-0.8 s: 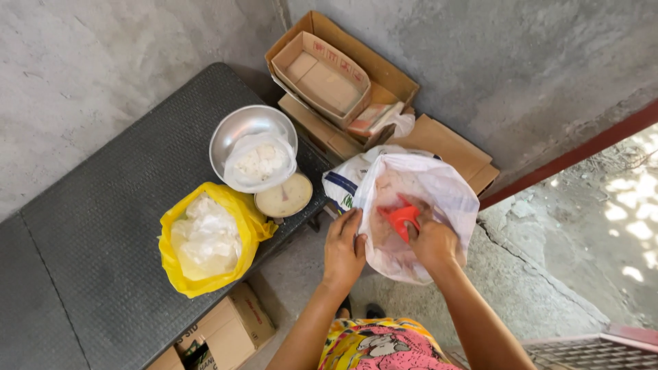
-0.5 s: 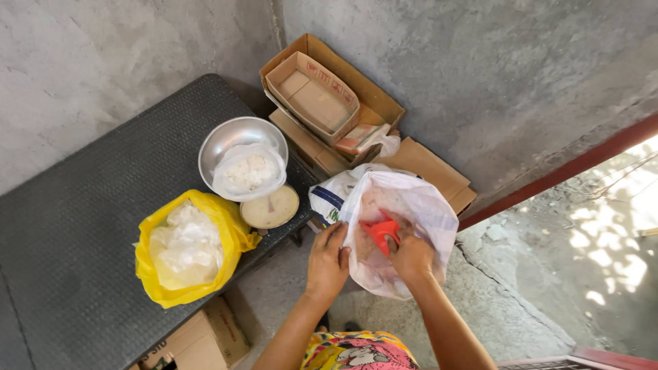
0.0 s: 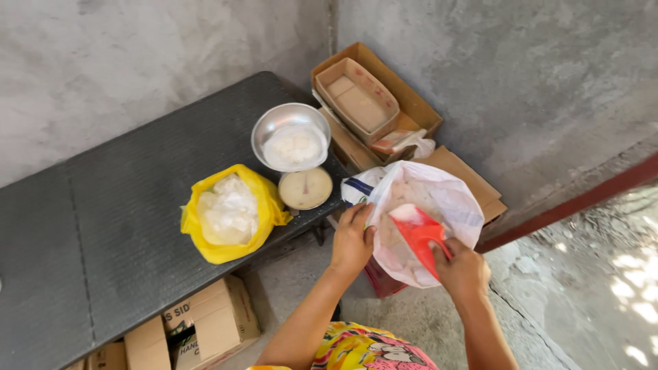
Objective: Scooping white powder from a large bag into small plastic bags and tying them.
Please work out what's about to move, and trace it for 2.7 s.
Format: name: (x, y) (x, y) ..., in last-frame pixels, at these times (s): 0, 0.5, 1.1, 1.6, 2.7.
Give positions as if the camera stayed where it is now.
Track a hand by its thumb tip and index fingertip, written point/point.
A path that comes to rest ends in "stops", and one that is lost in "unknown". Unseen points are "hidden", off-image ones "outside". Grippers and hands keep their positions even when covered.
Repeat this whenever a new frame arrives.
red plastic scoop: (419, 233) (376, 210) (275, 143) (351, 169) (400, 246)
left hand: (371, 228)/(370, 205) (326, 206)/(317, 181) (259, 166)/(248, 143) (317, 192)/(315, 169) (304, 216)/(296, 191)
right hand: (434, 247)/(443, 248) (397, 223)/(411, 214) (290, 150)/(304, 149) (371, 185)/(382, 189) (323, 209)/(334, 180)

